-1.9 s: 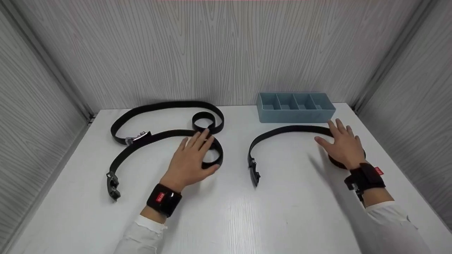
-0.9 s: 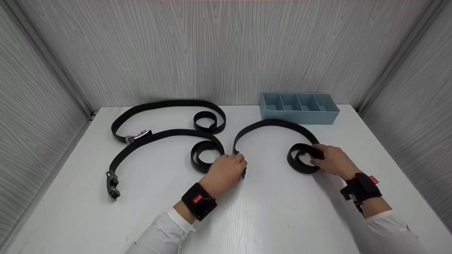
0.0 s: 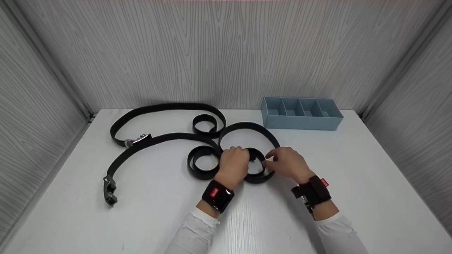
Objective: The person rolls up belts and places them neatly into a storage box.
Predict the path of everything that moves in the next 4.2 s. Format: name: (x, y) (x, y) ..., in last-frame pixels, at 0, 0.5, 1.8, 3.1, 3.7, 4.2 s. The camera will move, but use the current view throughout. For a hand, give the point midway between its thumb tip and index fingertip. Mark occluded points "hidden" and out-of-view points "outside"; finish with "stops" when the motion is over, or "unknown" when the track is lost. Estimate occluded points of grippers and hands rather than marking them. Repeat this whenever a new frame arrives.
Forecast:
left hand: (241, 156) (246, 155) (252, 149) (252, 145) stops
right hand: (262, 158) (263, 158) (263, 141) (254, 149) (258, 148) (259, 142)

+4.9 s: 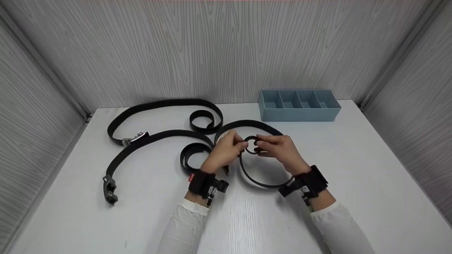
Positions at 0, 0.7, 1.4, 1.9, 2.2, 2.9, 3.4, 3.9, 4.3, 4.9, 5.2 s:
right hand: (254, 136) (251, 145) (253, 138) (252, 143) (253, 139) (252, 144) (255, 136) (253, 140) (251, 142) (253, 137) (252, 141)

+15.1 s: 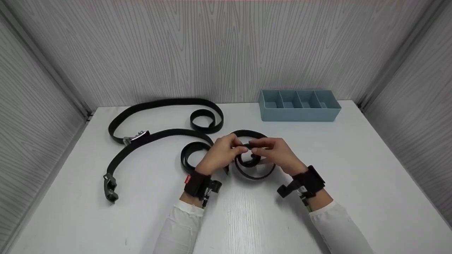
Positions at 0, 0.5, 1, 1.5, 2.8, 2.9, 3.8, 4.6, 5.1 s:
right hand: (248, 143) (251, 136) (248, 141) (251, 136) stops

